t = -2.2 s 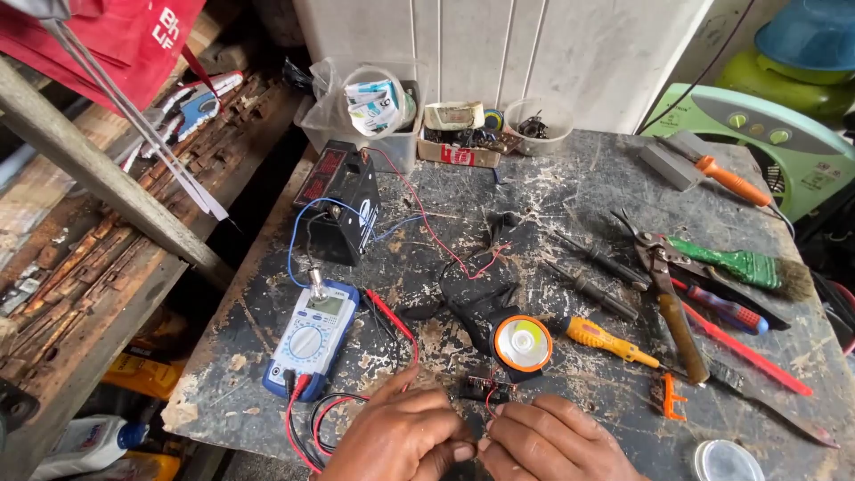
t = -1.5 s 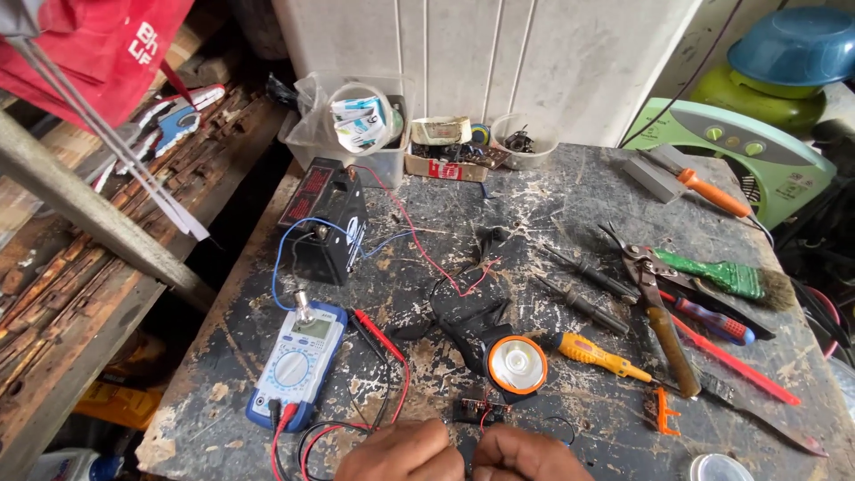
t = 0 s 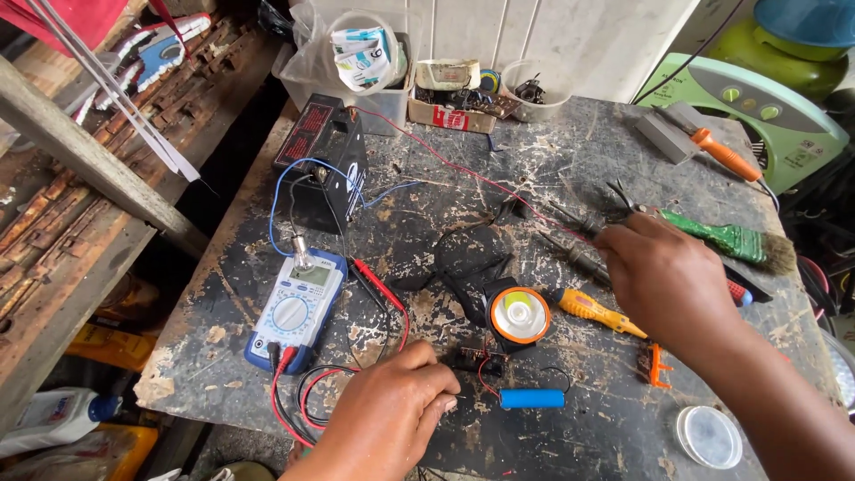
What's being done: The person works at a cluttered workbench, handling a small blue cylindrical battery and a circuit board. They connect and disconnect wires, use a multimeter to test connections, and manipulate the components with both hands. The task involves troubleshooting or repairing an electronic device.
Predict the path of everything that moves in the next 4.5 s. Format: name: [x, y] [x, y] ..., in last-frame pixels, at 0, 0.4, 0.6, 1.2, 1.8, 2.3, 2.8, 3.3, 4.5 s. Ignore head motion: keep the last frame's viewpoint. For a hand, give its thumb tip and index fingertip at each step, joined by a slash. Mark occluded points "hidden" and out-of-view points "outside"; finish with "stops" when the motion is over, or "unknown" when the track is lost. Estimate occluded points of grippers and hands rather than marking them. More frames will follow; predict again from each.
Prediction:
blue cylindrical battery: [532, 398] [532, 398] [532, 398] [527, 429] [472, 410] [472, 410] [472, 410] [472, 410] hidden
small black circuit board: [478, 361] [478, 361] [478, 361] [479, 373] [448, 357] [445, 356] [445, 356] [445, 356] [447, 349]
thin red power wire: [461, 168] [475, 207] [469, 212] [478, 207] [461, 184] [436, 201] [419, 220] [404, 236] [435, 223]
left hand: [451, 397]/[452, 398] [452, 415]/[460, 405] [476, 429]/[483, 402] [480, 436]/[487, 429] [406, 383]/[414, 355] [381, 409]/[393, 412] [383, 394]/[418, 386] [409, 446]/[418, 398] [497, 417]/[491, 413]
right hand: [610, 251]/[601, 246] [574, 309]/[571, 315] [565, 315]/[562, 326] [569, 310]/[564, 306] [538, 309]/[530, 300] [579, 315]/[584, 280] [531, 375]/[508, 371] [510, 387]/[488, 388] [529, 370]/[523, 335]

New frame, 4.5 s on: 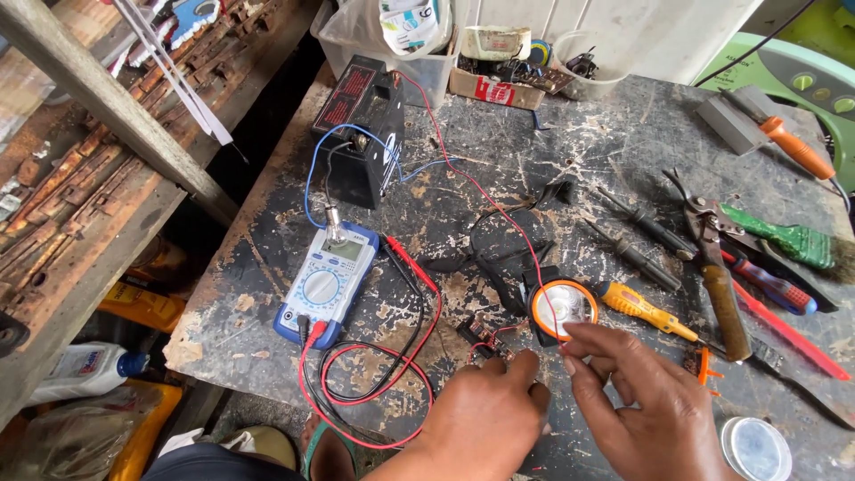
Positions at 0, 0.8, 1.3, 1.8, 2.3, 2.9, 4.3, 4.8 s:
small black circuit board: [480, 335] [499, 345] [493, 350] [492, 356] [489, 351] [488, 354] hidden hidden
thin red power wire: [490, 200] [568, 167] [546, 182] [521, 196] [496, 183] [505, 189] [500, 195] [501, 199]
left hand: [530, 410]/[524, 405] [491, 332]/[496, 331] [489, 337]/[491, 336] [494, 335]/[486, 332] [487, 319]/[482, 321] [496, 330]/[486, 324] [491, 329]/[487, 328] [492, 333]/[486, 336]
right hand: [575, 366]/[571, 329] [503, 320]/[499, 321] [502, 331]/[489, 326] [499, 339]/[493, 341] [499, 331]/[496, 330] [498, 326]/[493, 332] [493, 337]/[494, 336] [502, 341]/[506, 344]

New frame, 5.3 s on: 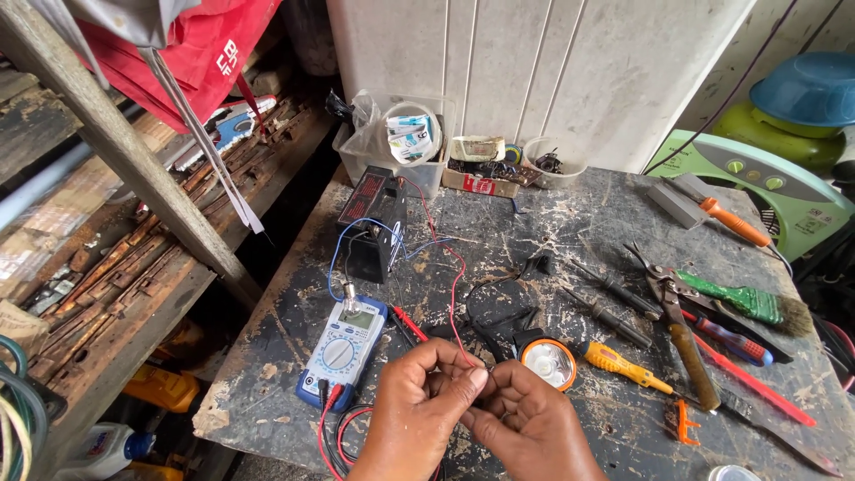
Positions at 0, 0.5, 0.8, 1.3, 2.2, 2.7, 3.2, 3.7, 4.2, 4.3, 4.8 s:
blue cylindrical battery: hidden [483, 440] [488, 446] [476, 436] [460, 413] [458, 409] [462, 409] hidden hidden hidden hidden
thin red power wire: [462, 271] [441, 275] stops
left hand: [483, 373]/[473, 376] [449, 377]/[459, 354] [438, 392]/[446, 381] [463, 386]/[474, 370] [452, 379]/[463, 353] [459, 371]/[463, 333] [461, 379]/[472, 340] [475, 413]/[515, 373] [493, 451]/[529, 430] [495, 448]/[530, 423] [490, 441]/[526, 417]
right hand: [461, 413]/[476, 400] [481, 423]/[480, 411] [485, 430]/[489, 426] [475, 420]/[480, 414] [456, 392]/[458, 393] [457, 391]/[459, 388] [474, 397]/[471, 374] [499, 415]/[500, 415] [512, 453]/[515, 461] [513, 450]/[516, 456] [517, 447]/[512, 445]

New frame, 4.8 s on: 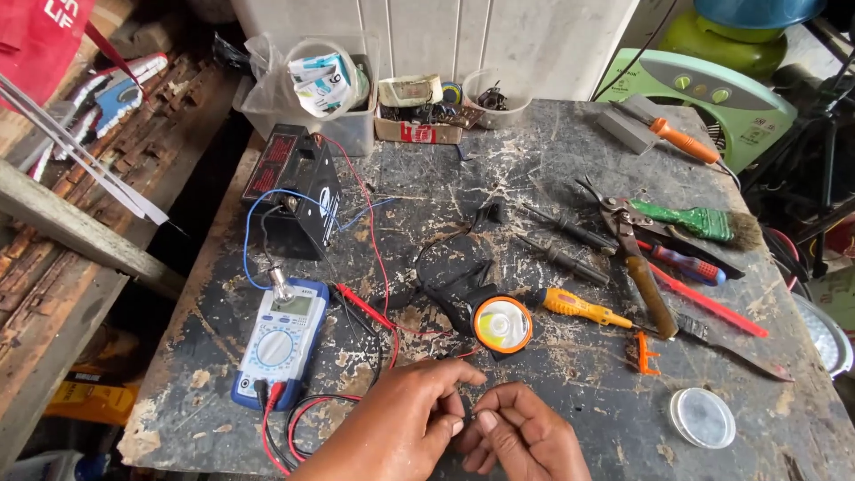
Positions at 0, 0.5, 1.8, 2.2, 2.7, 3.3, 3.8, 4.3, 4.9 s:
thin black power wire: [350, 318] [351, 319] hidden [350, 314] [352, 302] [351, 309] [348, 306] [340, 302] [336, 300]
left hand: [447, 418]/[484, 385] [449, 419]/[490, 374] [471, 412]/[489, 367] [455, 415]/[490, 369] [452, 409]/[485, 347] [451, 428]/[460, 413] [462, 435]/[462, 422] [459, 419]/[457, 412] [450, 411]/[451, 404]
right hand: [481, 412]/[476, 410] [477, 412]/[471, 412] [475, 413]/[480, 430] [489, 417]/[477, 416] unknown

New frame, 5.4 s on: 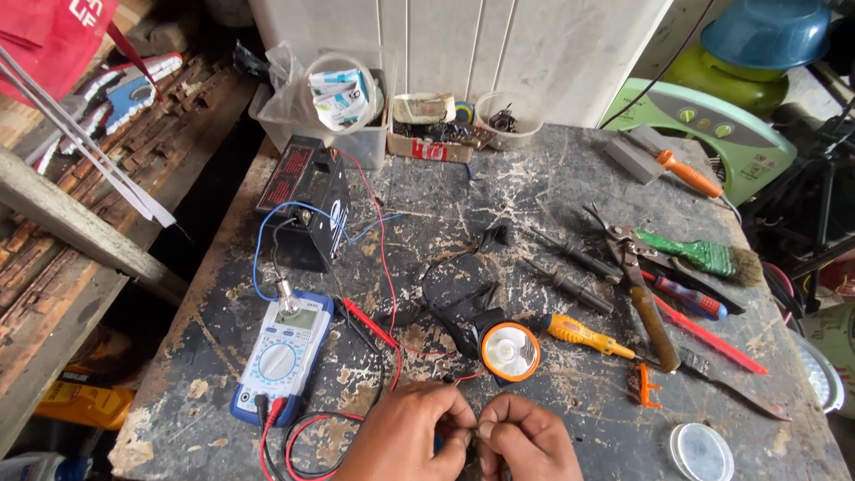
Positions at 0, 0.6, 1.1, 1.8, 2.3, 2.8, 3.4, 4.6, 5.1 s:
thin black power wire: [342, 305] [345, 311] [342, 314] [343, 311] [342, 311] [343, 309] [342, 311] [343, 298] [347, 286]
left hand: [455, 438]/[463, 429] [457, 434]/[461, 434] [454, 445]/[458, 442] [451, 447]/[456, 445] [447, 449]/[451, 440] [451, 441]/[455, 438] [452, 443]/[455, 441] [451, 444]/[452, 441] [474, 436]/[454, 449]
right hand: [480, 424]/[483, 436] [475, 432]/[478, 423] [476, 438]/[477, 430] [471, 447]/[471, 438] [472, 440]/[473, 444] [483, 429]/[479, 429] [471, 447]/[474, 438] [470, 436]/[474, 445] unknown

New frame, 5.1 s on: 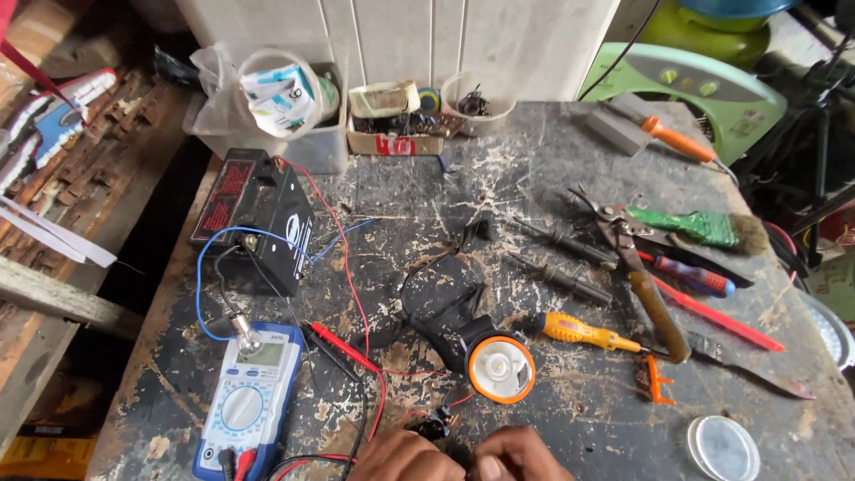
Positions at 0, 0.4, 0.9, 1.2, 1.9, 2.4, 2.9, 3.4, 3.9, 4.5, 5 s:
blue cylindrical battery: hidden hidden hidden hidden hidden outside [404, 470] [404, 470] [404, 470] [404, 470] hidden
thin red power wire: [350, 281] [350, 281] [350, 281] [350, 281] [350, 281] [350, 281] [350, 281] [362, 277] [342, 275] [326, 316] [353, 310]
thin black power wire: [302, 325] [293, 333] [270, 394] [268, 390] [265, 382] [262, 377] [278, 350] [277, 342] stops
left hand: [470, 476]/outside [466, 457]/outside outside [363, 478]/outside [382, 477]/outside outside [379, 420]/[384, 420] [363, 414]/[391, 399] [351, 369]/[356, 384] [341, 435]/[340, 454] outside

